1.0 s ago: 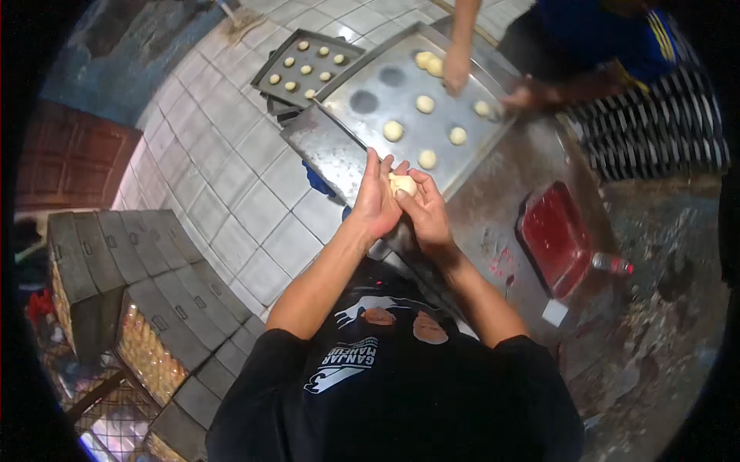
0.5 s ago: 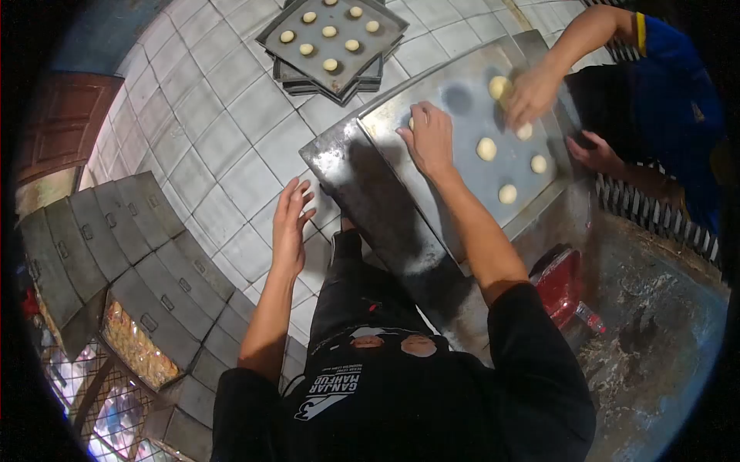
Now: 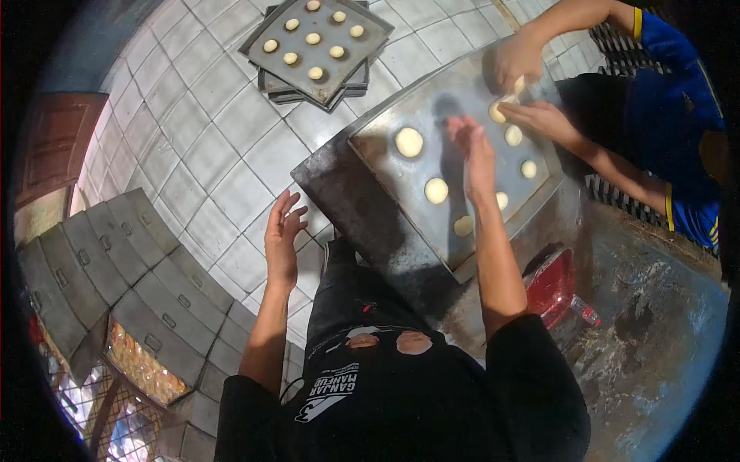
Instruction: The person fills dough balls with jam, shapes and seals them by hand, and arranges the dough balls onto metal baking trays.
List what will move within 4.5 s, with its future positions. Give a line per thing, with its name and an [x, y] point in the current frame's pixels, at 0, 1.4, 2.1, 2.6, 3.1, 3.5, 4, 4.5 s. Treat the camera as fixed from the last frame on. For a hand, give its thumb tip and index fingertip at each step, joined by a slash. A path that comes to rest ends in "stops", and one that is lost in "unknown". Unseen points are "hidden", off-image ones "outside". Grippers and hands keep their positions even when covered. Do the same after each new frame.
pale dough ball: [498, 111] [487, 343] [483, 380] [529, 330] [537, 305] [529, 321] [509, 369] [498, 401]
metal spoon: [500, 341] [500, 341] [502, 339] [535, 316] [527, 298] [514, 321] [502, 328] [502, 328]
left hand: [292, 212]/[291, 192] [488, 318]/[489, 320] [475, 382]/[489, 360] [520, 330]/[527, 319] [530, 307]/[538, 294] [530, 319]/[529, 309] [501, 371]/[513, 356] [506, 405]/[515, 392]
right hand: [472, 128]/[461, 116] [480, 334]/[487, 321] [499, 351]/[502, 348] [542, 328]/[543, 323] [538, 315]/[533, 312] [518, 349]/[523, 342] [506, 377]/[516, 367] [505, 396]/[515, 385]

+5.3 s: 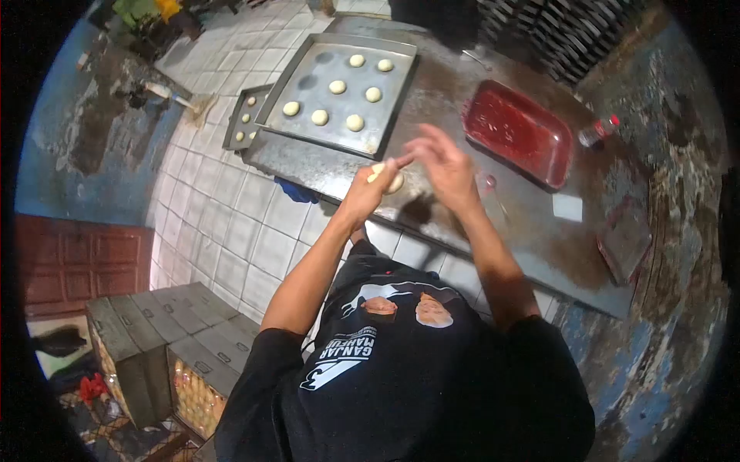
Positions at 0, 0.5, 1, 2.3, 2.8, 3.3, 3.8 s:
pale dough ball: [387, 178] [304, 120] [304, 75] stops
left hand: [396, 163]/[405, 160] [290, 97]/[311, 100] [249, 113]/[255, 111] [298, 274]/[299, 275] [262, 194]/[267, 192] [236, 178]/[243, 177] [278, 140]/[286, 146]
right hand: [408, 164]/[413, 139] [299, 107]/[298, 113] [290, 77]/[298, 70] [476, 206]/[481, 188] [420, 149]/[435, 141] [339, 105]/[343, 92] [350, 133]/[357, 133]

